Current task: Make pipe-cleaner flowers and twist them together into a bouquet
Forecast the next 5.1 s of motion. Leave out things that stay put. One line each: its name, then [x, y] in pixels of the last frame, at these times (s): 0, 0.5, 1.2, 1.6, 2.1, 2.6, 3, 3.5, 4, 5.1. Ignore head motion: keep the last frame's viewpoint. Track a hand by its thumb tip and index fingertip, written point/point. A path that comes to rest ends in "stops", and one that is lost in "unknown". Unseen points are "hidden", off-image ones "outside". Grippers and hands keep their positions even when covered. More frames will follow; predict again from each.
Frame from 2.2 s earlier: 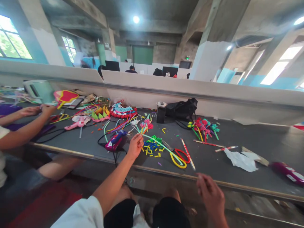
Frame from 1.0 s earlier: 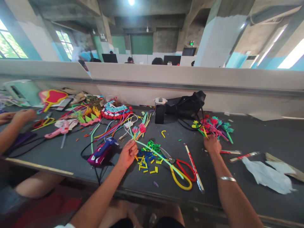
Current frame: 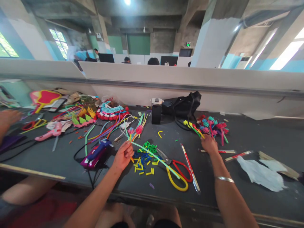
mint-green pipe-cleaner flower: [223, 131] [223, 131] [223, 131] [223, 131] [223, 131] [223, 131] [228, 117] [203, 122] [203, 122] hidden
right hand: [199, 137]/[202, 136] [210, 133]/[215, 132] [217, 132]/[220, 133] [217, 131]/[221, 130] [201, 130]/[208, 128] unknown

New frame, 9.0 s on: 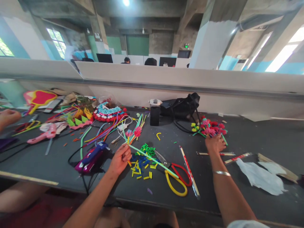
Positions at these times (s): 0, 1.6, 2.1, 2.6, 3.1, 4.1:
pink pipe-cleaner bouquet with long mint-green stem: [131, 140] outside [93, 227] outside outside outside
left hand: [130, 147]/[127, 149] outside outside outside unknown

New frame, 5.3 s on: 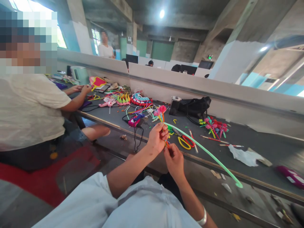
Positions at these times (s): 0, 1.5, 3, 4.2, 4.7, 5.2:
pink pipe-cleaner bouquet with long mint-green stem: [162, 119] [177, 140] [181, 145] [176, 143] [177, 144] [176, 147]
left hand: [167, 124]/[163, 127] [171, 144]/[169, 145] [171, 150]/[175, 149] [171, 150]/[167, 153] [172, 153]/[168, 156] [169, 156]/[166, 157]
right hand: [165, 148]/[166, 153] [173, 146]/[171, 143] [173, 149]/[172, 148] [173, 148]/[171, 150] [173, 149]/[171, 152] [171, 151]/[169, 156]

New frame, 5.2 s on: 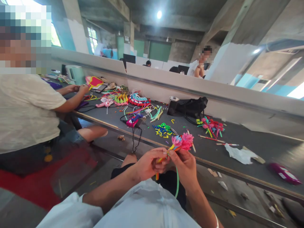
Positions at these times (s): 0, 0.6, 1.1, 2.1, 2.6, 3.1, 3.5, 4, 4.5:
pink pipe-cleaner bouquet with long mint-green stem: [174, 147] [176, 155] [180, 179] [172, 147] [183, 180] [171, 153] [174, 153] [176, 154] [177, 156]
left hand: [167, 156]/[165, 157] [164, 161]/[161, 162] [169, 177]/[166, 179] [166, 152]/[159, 155] [172, 177]/[166, 176] [166, 155]/[163, 158] [168, 158]/[163, 160] [173, 158]/[171, 163] [172, 160]/[171, 162]
right hand: [170, 151]/[167, 156] [169, 162]/[168, 161] [169, 159]/[169, 160] [172, 161]/[171, 161] [171, 161]/[170, 161] unknown

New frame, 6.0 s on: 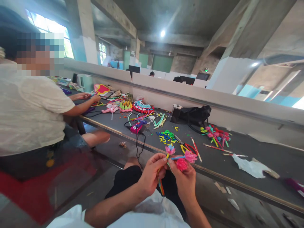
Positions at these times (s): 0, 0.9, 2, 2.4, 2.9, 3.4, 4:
pink pipe-cleaner bouquet with long mint-green stem: [174, 158] [173, 156] [180, 159] [176, 161] [174, 162] [175, 164] [177, 174]
left hand: [168, 158]/[166, 161] [168, 157]/[167, 157] [177, 165]/[175, 165] [173, 158]/[170, 159] [172, 160]/[168, 161] [172, 164]/[168, 167] [171, 171]/[169, 174]
right hand: [170, 160]/[169, 163] [169, 164]/[168, 159] [181, 161]/[181, 160] [177, 163]/[177, 160] [175, 164]/[174, 162] [174, 167]/[174, 164] [181, 184]/[174, 186]

